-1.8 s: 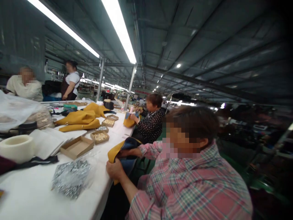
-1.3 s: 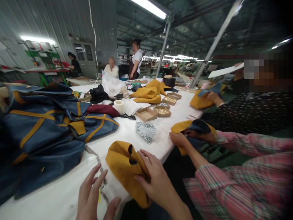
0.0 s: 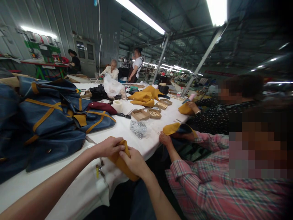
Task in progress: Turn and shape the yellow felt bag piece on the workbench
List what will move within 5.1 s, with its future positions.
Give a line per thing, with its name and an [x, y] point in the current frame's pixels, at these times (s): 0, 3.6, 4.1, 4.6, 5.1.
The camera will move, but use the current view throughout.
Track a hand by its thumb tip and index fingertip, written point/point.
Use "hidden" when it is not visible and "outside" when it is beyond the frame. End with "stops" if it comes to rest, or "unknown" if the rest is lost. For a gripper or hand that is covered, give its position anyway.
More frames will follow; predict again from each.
blue bag piece with yellow felt lining: [94, 121] [94, 121] [93, 111] [104, 147] [109, 148]
right hand: [122, 152]/[121, 155] [99, 145]/[95, 139] [106, 108]/[105, 108] [111, 120]/[114, 124] [106, 155]/[110, 136]

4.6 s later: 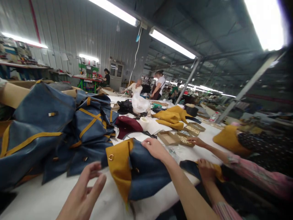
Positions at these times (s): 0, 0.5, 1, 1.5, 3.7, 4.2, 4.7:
blue bag piece with yellow felt lining: [135, 170] [140, 174] [141, 174] [150, 162] [145, 185] [159, 212] [149, 217]
right hand: [143, 140]/[145, 144] [134, 180]/[139, 157] [140, 163]/[139, 166] [181, 146]/[177, 142] [143, 187]/[145, 182] [160, 199]/[156, 187] [161, 186]/[155, 181]

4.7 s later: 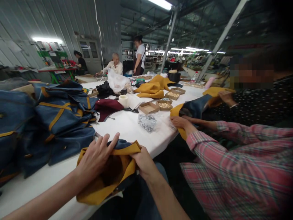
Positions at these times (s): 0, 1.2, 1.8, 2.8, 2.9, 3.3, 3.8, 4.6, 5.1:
blue bag piece with yellow felt lining: [109, 172] [114, 201] [100, 208] [113, 171] [111, 166] [106, 165] [110, 184] [105, 183] [110, 182]
left hand: [107, 154]/[119, 136] [116, 155]/[106, 167] [118, 162]/[100, 169] [89, 151]/[93, 148] [88, 152]/[91, 148] [96, 139]/[96, 146] [101, 141]/[98, 152] [100, 144]/[104, 147] [104, 142]/[108, 138]
right hand: [124, 148]/[124, 146] [136, 186]/[124, 172] [115, 200]/[108, 174] [144, 121]/[132, 126] unknown

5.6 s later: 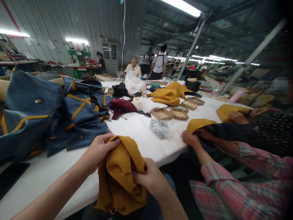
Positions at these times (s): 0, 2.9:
blue bag piece with yellow felt lining: [122, 175] [131, 182]
left hand: [123, 140]/[123, 141] [132, 137]/[120, 149]
right hand: [128, 176]/[124, 163] [170, 170]/[145, 151]

